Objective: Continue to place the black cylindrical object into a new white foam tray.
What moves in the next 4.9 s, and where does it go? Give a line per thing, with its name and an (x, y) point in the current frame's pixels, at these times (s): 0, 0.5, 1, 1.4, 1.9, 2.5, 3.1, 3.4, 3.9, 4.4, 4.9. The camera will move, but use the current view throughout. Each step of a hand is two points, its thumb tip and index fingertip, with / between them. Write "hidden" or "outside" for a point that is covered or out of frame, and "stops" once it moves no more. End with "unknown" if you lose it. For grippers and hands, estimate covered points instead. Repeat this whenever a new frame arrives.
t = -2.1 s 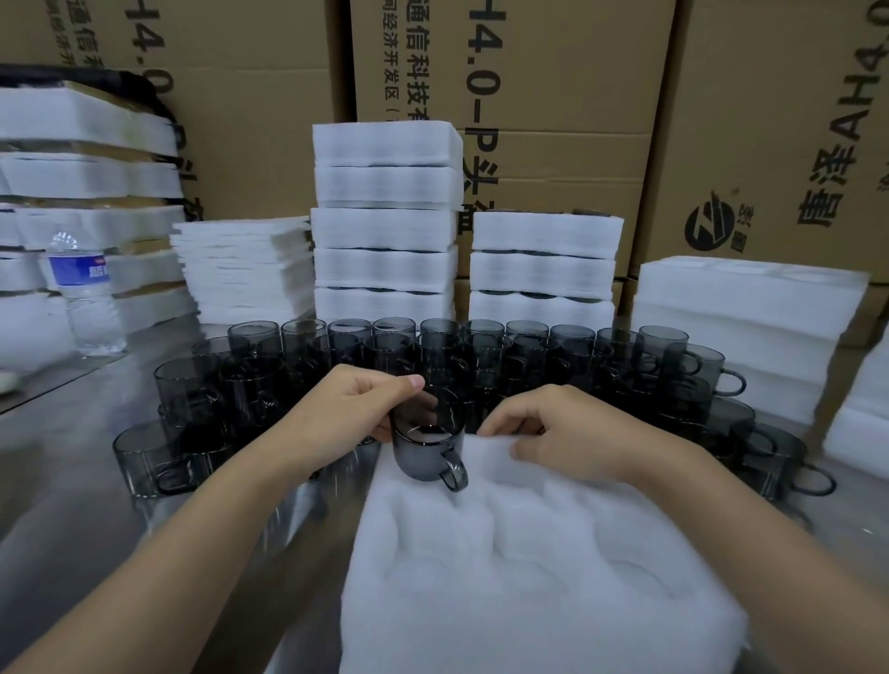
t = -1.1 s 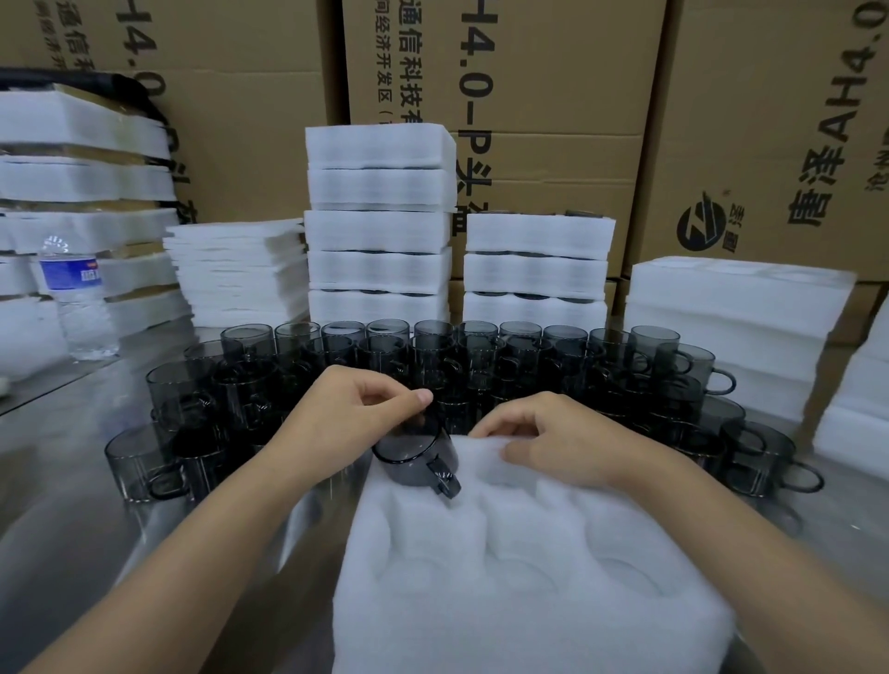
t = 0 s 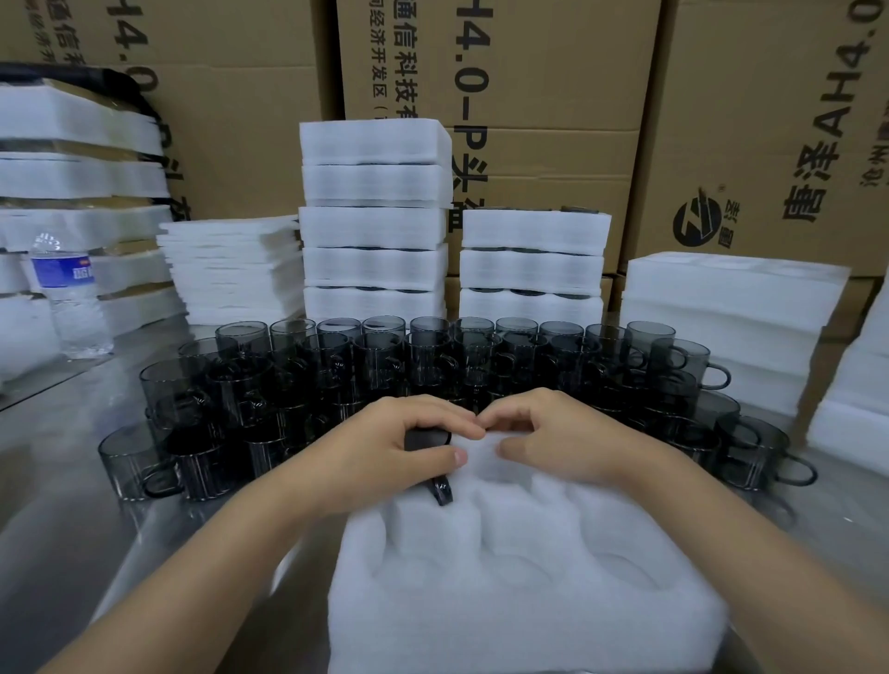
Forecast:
white foam tray with six pockets: (521, 553) (521, 553) (521, 553) (521, 550) (519, 548) (509, 581) (504, 592) (505, 594) (520, 584) (526, 564) (526, 564)
smoky black glass mug: (421, 456) (425, 462) (431, 466) (430, 469) (428, 462) (419, 482) (414, 489) (415, 490) (421, 484) (424, 474) (424, 474)
smoky black glass mug: hidden hidden hidden hidden hidden hidden (544, 440) (544, 438) (551, 413) (501, 384) (485, 405)
left hand: (464, 454)/(490, 433) (470, 452)/(508, 422) (480, 484)/(486, 412) (492, 491)/(484, 414) (490, 495)/(490, 420) (489, 534)/(497, 464) (475, 547)/(493, 465) (482, 549)/(496, 473) (487, 535)/(499, 462) (498, 493)/(482, 420) (493, 465)/(482, 356)
right hand: (499, 447)/(461, 439) (503, 447)/(457, 438) (500, 446)/(464, 445) (497, 437)/(473, 438) (665, 400)/(693, 404) (675, 431)/(686, 442) (526, 407)/(499, 397) (530, 434)/(525, 434) (555, 374)/(551, 388) (521, 363)/(515, 382) (508, 388)/(499, 398)

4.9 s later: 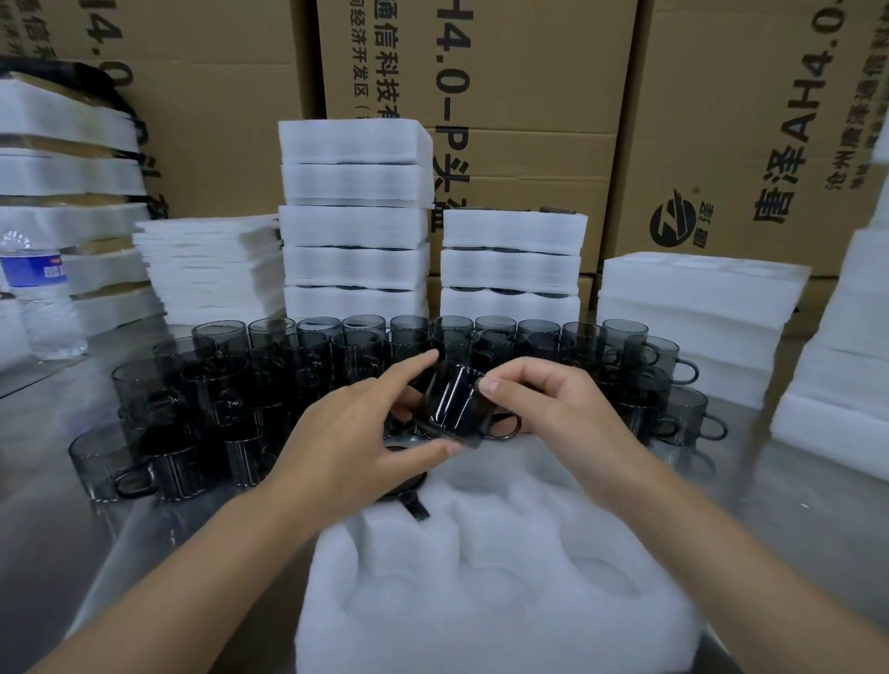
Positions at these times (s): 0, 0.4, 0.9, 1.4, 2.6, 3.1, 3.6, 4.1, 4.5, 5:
smoky black glass mug: (457, 400) (445, 397) (455, 400) (479, 444) (478, 468) stops
smoky black glass mug: (461, 425) (461, 425) (461, 425) (461, 425) (461, 425) (465, 421) (469, 371) (465, 382) (467, 397) (470, 399)
left hand: (464, 458)/(454, 352) (459, 453)/(439, 327) (451, 446)/(453, 344) (471, 478)/(468, 397) (444, 458)/(459, 423) (441, 453)/(452, 409) (439, 448)/(435, 362) (434, 445)/(434, 398) (434, 445)/(434, 394) (427, 418)/(440, 371)
right hand: (481, 384)/(472, 394) (452, 430)/(460, 378) (449, 451)/(435, 352) (452, 462)/(448, 405) (482, 428)/(460, 399) (477, 423)/(471, 444) (480, 404)/(493, 396) (473, 419)/(478, 408) (468, 431)/(460, 340) (470, 435)/(457, 346)

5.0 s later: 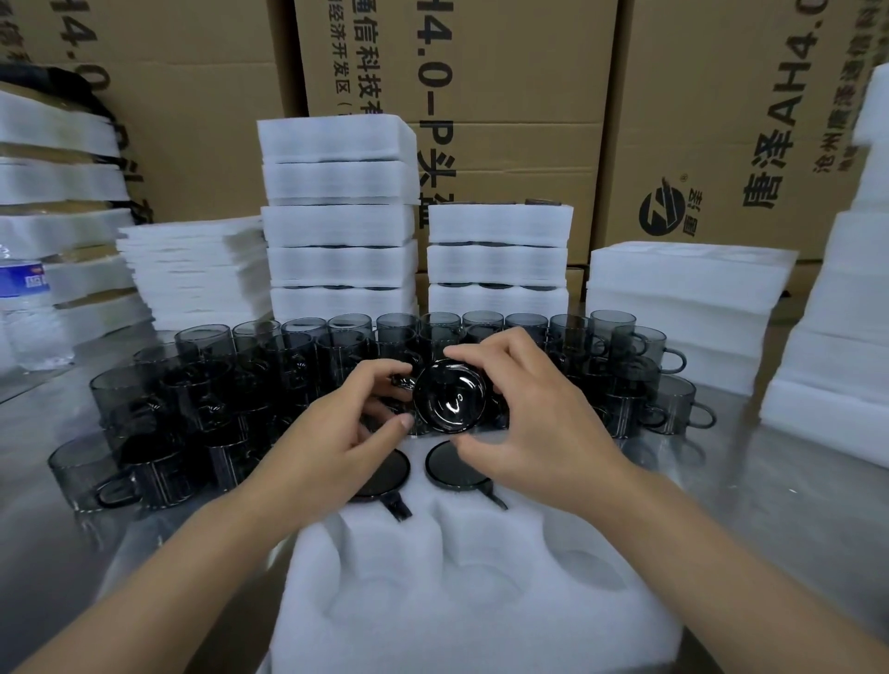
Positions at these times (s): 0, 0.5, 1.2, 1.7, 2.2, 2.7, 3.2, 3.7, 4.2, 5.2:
smoky black glass mug: (449, 396) (450, 370) (440, 388) (450, 387) (540, 416) (545, 436) (547, 446) (542, 450) (541, 452) (538, 457)
left hand: (409, 417)/(420, 368) (421, 428)/(420, 426) (444, 477)/(454, 449) (439, 455)/(458, 444) (434, 465)/(463, 390) (433, 463)/(447, 377) (434, 461)/(452, 382) (431, 462)/(452, 416) (432, 464)/(453, 437) (430, 463)/(450, 442)
right hand: (452, 432)/(436, 343) (480, 401)/(458, 322) (423, 439)/(432, 341) (432, 427)/(443, 350) (555, 413)/(506, 385) (565, 448)/(516, 404) (525, 428)/(506, 406) (494, 393)/(466, 397) (472, 439)/(453, 439) (570, 380)/(571, 332)

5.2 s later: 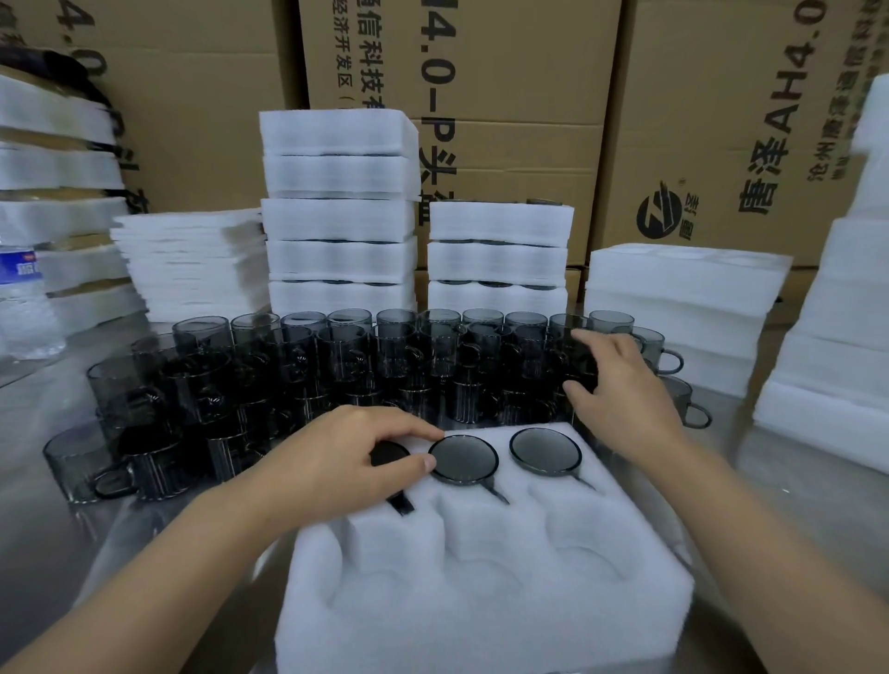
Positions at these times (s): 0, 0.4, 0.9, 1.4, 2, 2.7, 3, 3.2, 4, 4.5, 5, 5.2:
smoky black glass mug: (578, 379) (572, 376) (557, 366) (489, 342) (430, 359) (434, 363) (427, 365) (432, 376) (445, 387) (447, 376) (348, 532) (345, 544)
left hand: (433, 457)/(453, 437) (435, 457)/(457, 439) (436, 455)/(456, 436) (432, 426)/(438, 399) (394, 352)/(404, 339) (411, 386)/(407, 345) (443, 412)/(416, 326) (449, 427)/(421, 332) (436, 443)/(448, 385) (430, 449)/(447, 405) (400, 396)/(421, 377) (388, 421)/(417, 381)
right hand: (570, 378)/(571, 331) (556, 369)/(546, 342) (554, 357)/(549, 344) (511, 336)/(525, 323) (460, 418)/(437, 345) (453, 408)/(450, 314) (469, 372)/(481, 302) (478, 366)/(505, 353) (453, 434)/(446, 350) (430, 437)/(445, 333) (351, 592)/(339, 461) (358, 604)/(330, 475)

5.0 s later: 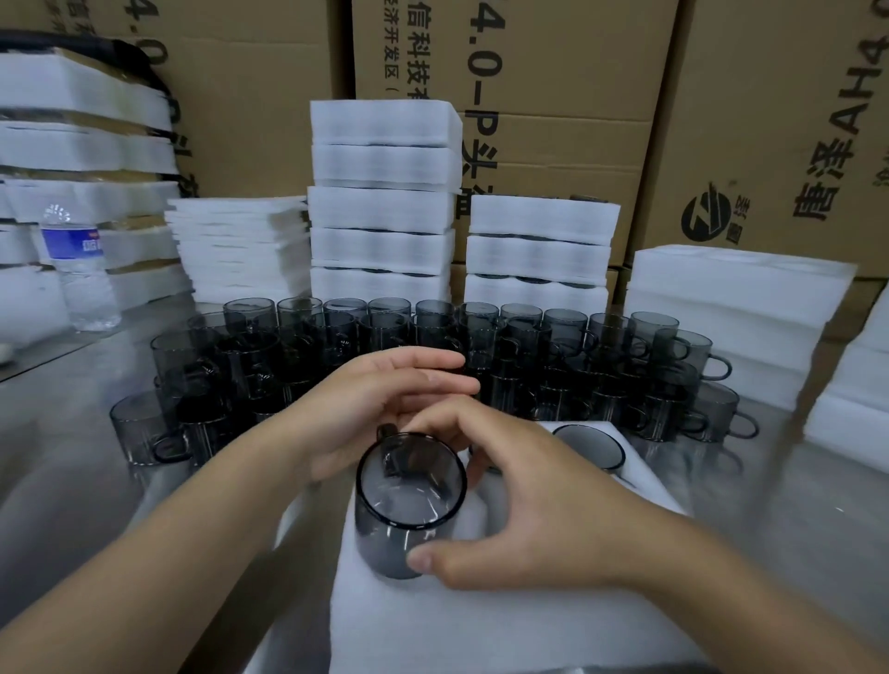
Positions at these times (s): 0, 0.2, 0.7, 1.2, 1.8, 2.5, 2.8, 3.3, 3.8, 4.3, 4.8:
smoky black glass mug: (408, 506) (408, 516) (412, 517) (411, 521) (411, 523) (414, 518) (417, 522) (414, 524) (399, 534) (409, 537) (407, 541)
left hand: (446, 383)/(466, 365) (436, 406)/(462, 369) (385, 494)/(449, 398) (377, 508)/(444, 414) (393, 510)/(459, 429) (344, 574)/(435, 429) (342, 571)/(435, 427) (343, 572)/(436, 428) (367, 540)/(435, 435) (382, 550)/(444, 427) (377, 551)/(452, 428)
right hand: (405, 565)/(394, 439) (411, 577)/(386, 452) (420, 570)/(387, 456) (415, 574)/(393, 473) (405, 488)/(395, 445) (398, 588)/(373, 460) (400, 595)/(379, 468) (387, 534)/(373, 472) (357, 565)/(350, 492) (373, 572)/(357, 471) (407, 473)/(389, 404)

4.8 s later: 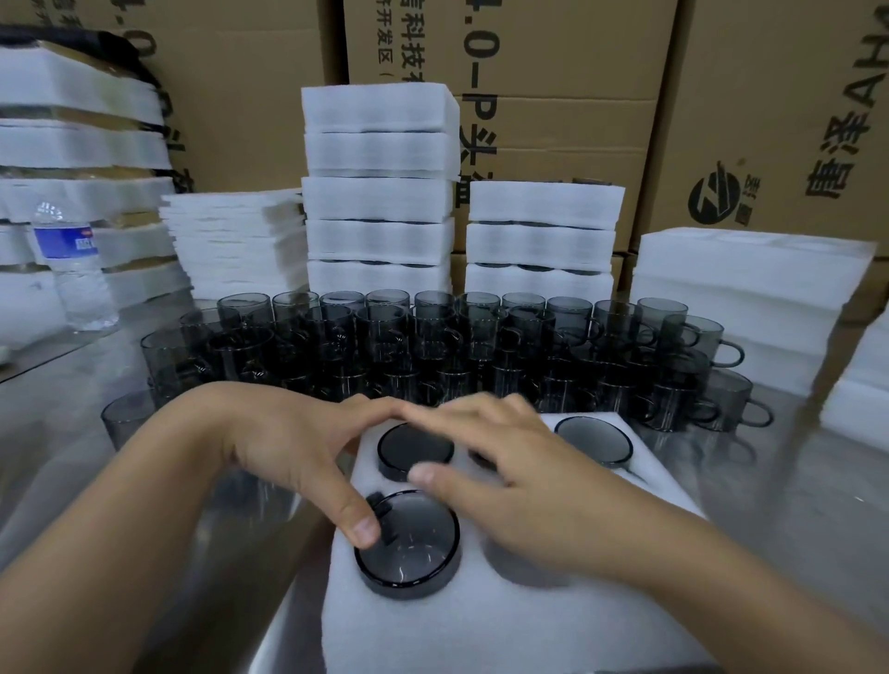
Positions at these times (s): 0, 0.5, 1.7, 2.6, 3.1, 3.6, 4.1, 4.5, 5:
smoky black glass mug: (497, 450) (497, 450) (497, 450) (516, 450) (511, 448) stops
smoky black glass mug: (407, 542) (409, 543) (405, 573) (408, 572) (408, 548) (408, 539) stops
smoky black glass mug: (697, 346) (697, 346) (697, 346) (704, 356) (521, 322) (522, 343) (520, 343) (523, 348) (535, 377)
left hand: (373, 555)/(452, 424) (378, 547)/(451, 422) (547, 479)/(531, 463) (553, 493)/(554, 402) (588, 497)/(546, 408) (510, 352)/(532, 379) (502, 350)/(529, 353) (508, 378)/(511, 358) (526, 435)/(527, 392)
right hand: (403, 472)/(385, 400) (410, 479)/(416, 411) (533, 320)/(495, 346) (686, 340)/(688, 335) (520, 333)/(518, 323) (533, 378)/(531, 364) (549, 376)/(560, 327) (522, 405)/(548, 328) (521, 424)/(530, 331)

